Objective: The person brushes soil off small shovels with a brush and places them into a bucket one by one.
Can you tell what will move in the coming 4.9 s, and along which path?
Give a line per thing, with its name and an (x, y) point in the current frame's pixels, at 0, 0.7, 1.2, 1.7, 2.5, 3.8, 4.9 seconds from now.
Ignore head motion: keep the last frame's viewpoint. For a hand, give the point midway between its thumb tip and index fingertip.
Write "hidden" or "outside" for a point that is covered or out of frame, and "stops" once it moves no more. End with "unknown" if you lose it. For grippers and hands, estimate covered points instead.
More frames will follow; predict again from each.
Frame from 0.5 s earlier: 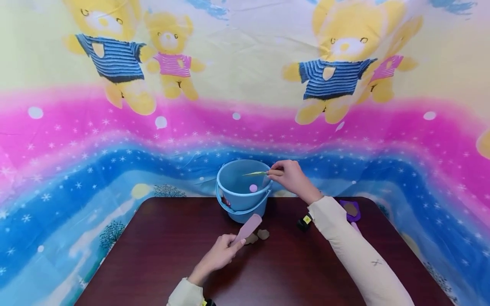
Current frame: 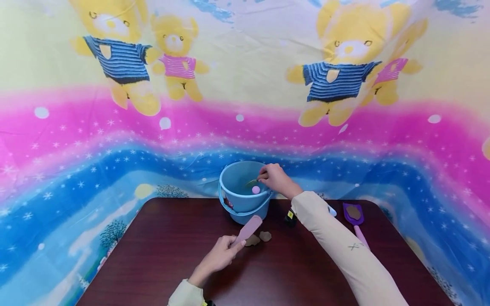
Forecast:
pink brush: (248, 230) (250, 231) (249, 228) (252, 228) (251, 231) (255, 233) (273, 234)
green trowel with wooden handle: (256, 180) (252, 191) (266, 187) stops
light blue trowel: (332, 211) (332, 211) (332, 211) (332, 213) (332, 217) (308, 221) (283, 236)
left hand: (247, 247) (248, 247) (246, 247) (250, 247) (249, 247) (253, 251) (269, 253)
right hand: (260, 179) (257, 185) (262, 176) (300, 179) (337, 229) (320, 231) (290, 243)

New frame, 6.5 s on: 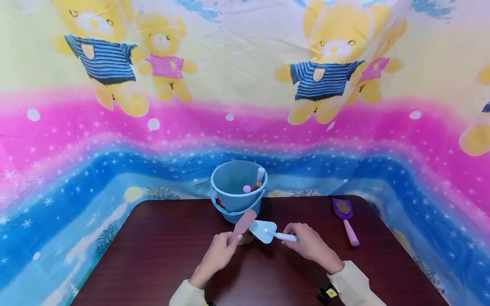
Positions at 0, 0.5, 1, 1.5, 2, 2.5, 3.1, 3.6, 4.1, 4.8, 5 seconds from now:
pink brush: (243, 224) (258, 230) (251, 229) (244, 227) (259, 232) (258, 232) (243, 227) (237, 226) (235, 225) (238, 222) (248, 225)
left hand: (242, 242) (254, 249) (247, 247) (242, 245) (253, 252) (251, 251) (240, 246) (234, 244) (234, 242) (237, 243) (246, 245)

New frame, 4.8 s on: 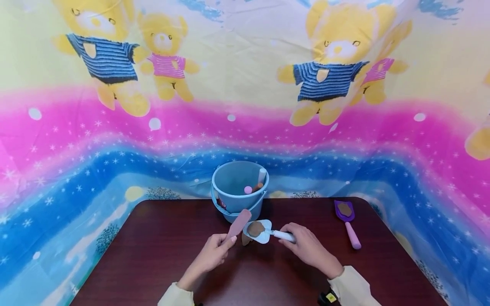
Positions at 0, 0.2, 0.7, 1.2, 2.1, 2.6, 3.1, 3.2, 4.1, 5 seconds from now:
pink brush: (239, 224) (249, 226) (259, 228) (254, 228) (240, 224) (255, 227) (259, 229) (258, 228) (241, 223) (253, 228)
left hand: (238, 245) (247, 247) (255, 249) (249, 248) (238, 243) (253, 248) (257, 251) (255, 250) (241, 242) (253, 250)

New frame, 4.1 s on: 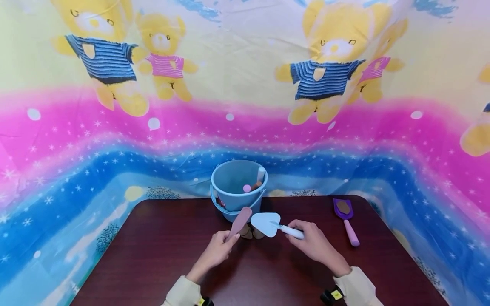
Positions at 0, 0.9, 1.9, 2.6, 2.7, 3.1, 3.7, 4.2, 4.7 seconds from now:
pink brush: (240, 221) (251, 226) (238, 223) (243, 225) stops
light blue trowel: (276, 226) (269, 230) (275, 194) (248, 171) (246, 172) (241, 178) (244, 184) (246, 189) (246, 189)
left hand: (240, 240) (252, 248) (239, 240) (243, 243) (243, 243) (243, 245) stops
right hand: (289, 236) (281, 239) (291, 202) (258, 176) (255, 177) (248, 181) (246, 186) (248, 177) (279, 178)

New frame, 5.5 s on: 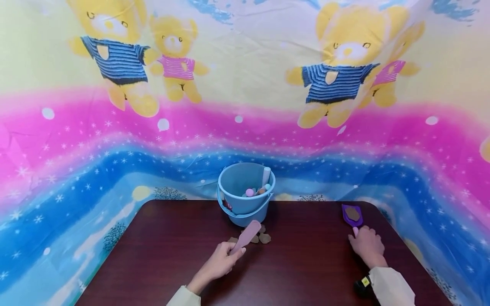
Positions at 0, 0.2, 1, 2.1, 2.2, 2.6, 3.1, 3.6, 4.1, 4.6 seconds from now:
pink brush: (248, 235) (247, 235) (250, 234) (267, 237) (268, 237) (269, 237) (265, 235) (255, 231) (249, 230) (257, 231)
purple shovel with pink handle: (354, 224) (354, 223) (329, 223) (281, 241) (281, 241) (277, 242) (276, 240) (279, 239) stops
left hand: (246, 254) (246, 254) (247, 254) (262, 258) (265, 257) (265, 257) (259, 254) (251, 249) (246, 249) (254, 252)
right hand: (362, 236) (362, 237) (340, 236) (291, 250) (289, 249) (283, 249) (282, 246) (287, 247) stops

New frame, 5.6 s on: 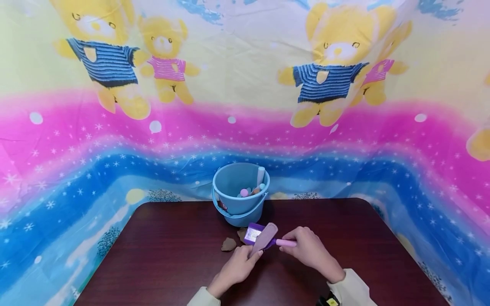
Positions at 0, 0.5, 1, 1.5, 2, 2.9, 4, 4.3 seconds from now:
pink brush: (264, 237) (259, 234) (251, 231) (245, 231) (242, 230) (239, 229) (264, 234) (264, 234)
purple shovel with pink handle: (273, 241) (275, 241) (280, 242) (285, 241) (285, 238) (282, 236) (273, 240) (273, 239)
left hand: (261, 257) (256, 254) (249, 250) (244, 249) (241, 249) (239, 248) (263, 255) (262, 254)
right hand: (281, 247) (285, 247) (290, 250) (297, 250) (297, 248) (295, 246) (281, 247) (283, 245)

